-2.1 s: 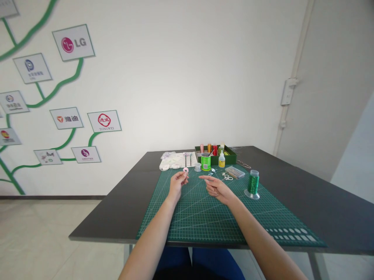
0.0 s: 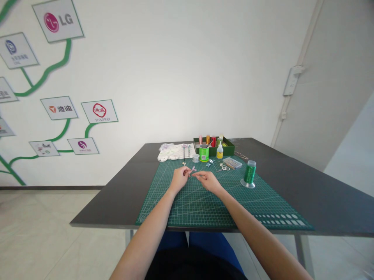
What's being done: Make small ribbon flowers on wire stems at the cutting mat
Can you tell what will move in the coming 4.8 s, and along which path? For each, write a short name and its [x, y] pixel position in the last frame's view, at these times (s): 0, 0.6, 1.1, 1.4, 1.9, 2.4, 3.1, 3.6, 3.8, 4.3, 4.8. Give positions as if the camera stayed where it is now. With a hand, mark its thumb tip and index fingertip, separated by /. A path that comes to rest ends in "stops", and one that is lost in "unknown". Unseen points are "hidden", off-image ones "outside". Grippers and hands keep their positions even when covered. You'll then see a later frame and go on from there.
pink ribbon flower on wire stem: [193, 170] [198, 178] [200, 180] [198, 174] [190, 166] [188, 166] [197, 179] [200, 183] [200, 181] [196, 172] [190, 165]
left hand: [192, 171]/[193, 174] [193, 179]/[197, 181] [197, 180]/[198, 182] [196, 175]/[198, 176] [188, 168]/[190, 170] [186, 169]/[188, 170] [192, 180]/[195, 182] [196, 182]/[198, 184] [197, 181]/[199, 183] [194, 172]/[196, 174] [190, 167]/[190, 168]
right hand: [194, 177]/[191, 177] [199, 171]/[195, 172] [203, 170]/[199, 168] [201, 173]/[197, 171] [198, 179]/[193, 179] [195, 180]/[193, 183] [197, 176]/[194, 177] [200, 171]/[196, 171] [201, 171]/[196, 170] [199, 173]/[195, 172] [196, 177]/[190, 174]

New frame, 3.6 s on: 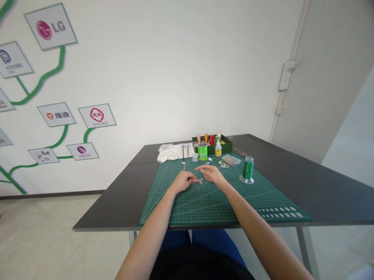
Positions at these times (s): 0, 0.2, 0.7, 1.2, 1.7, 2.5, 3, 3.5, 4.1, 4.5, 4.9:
pink ribbon flower on wire stem: [200, 181] [200, 180] [195, 171] [189, 164] [174, 156] [168, 147] [192, 151] [198, 156] [201, 161] [202, 164] [204, 164]
left hand: [196, 181]/[198, 182] [197, 179]/[199, 181] [194, 171]/[195, 173] [189, 166]/[190, 167] [173, 159]/[172, 159] [170, 152]/[169, 151] [190, 155]/[191, 154] [195, 159]/[198, 162] [198, 164]/[200, 165] [198, 167]/[201, 170] [197, 168]/[200, 171]
right hand: [199, 170]/[195, 170] [200, 169]/[196, 169] [198, 172]/[194, 171] [195, 176]/[190, 173] [199, 170]/[192, 167] [217, 167]/[214, 169] [204, 158]/[199, 153] [193, 158]/[196, 158] [197, 162]/[200, 163] [198, 165]/[200, 165] [200, 165]/[201, 164]

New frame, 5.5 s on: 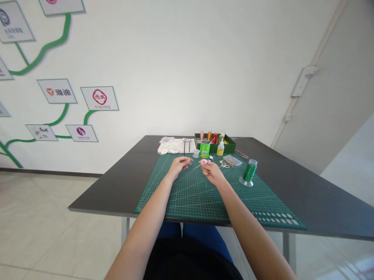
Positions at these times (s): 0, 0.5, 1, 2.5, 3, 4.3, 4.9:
pink ribbon flower on wire stem: [204, 163] [200, 166] [200, 165] [193, 160] stops
left hand: [192, 160]/[192, 161] [198, 170]/[198, 169] [199, 169]/[198, 169] [193, 163]/[190, 164] [189, 165]/[190, 166] stops
right hand: [200, 163]/[201, 163] [196, 167]/[198, 167] [196, 166]/[198, 166] [193, 167]/[193, 168] [194, 169]/[190, 170] stops

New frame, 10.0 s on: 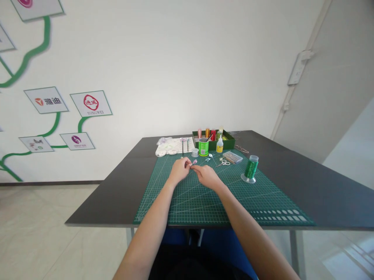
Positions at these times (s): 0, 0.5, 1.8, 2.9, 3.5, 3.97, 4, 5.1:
pink ribbon flower on wire stem: [195, 163] [194, 163] [198, 166] [194, 163] [194, 164] [196, 168] [196, 168] [200, 173]
left hand: [190, 165]/[192, 167] [190, 165]/[191, 167] [192, 169]/[194, 170] [191, 166]/[191, 167] [191, 167]/[191, 168] [193, 171]/[193, 173] [193, 171]/[193, 173] [196, 175]/[196, 176]
right hand: [196, 170]/[190, 168] [196, 170]/[190, 168] [194, 160]/[191, 163] [196, 170]/[193, 171] [197, 173]/[193, 173] [197, 170]/[194, 171] [197, 170]/[194, 171] [201, 167]/[194, 163]

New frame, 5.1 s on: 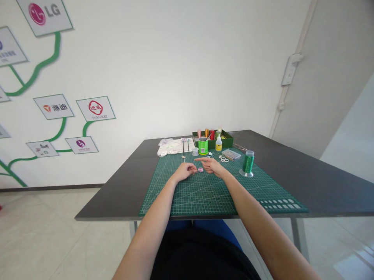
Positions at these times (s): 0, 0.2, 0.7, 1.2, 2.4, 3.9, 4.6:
pink ribbon flower on wire stem: [200, 170] [200, 166] [194, 158] [191, 158] [191, 158] [197, 166] [199, 168]
left hand: [196, 171]/[197, 172] [198, 169]/[196, 170] [192, 161]/[191, 163] [190, 161]/[189, 162] [191, 160]/[190, 162] [193, 168]/[195, 169] [196, 171]/[197, 171]
right hand: [201, 164]/[194, 161] [200, 165]/[195, 162] [198, 167]/[193, 165] [198, 168]/[193, 168] [197, 169]/[194, 169] [199, 165]/[195, 167] [200, 164]/[196, 165]

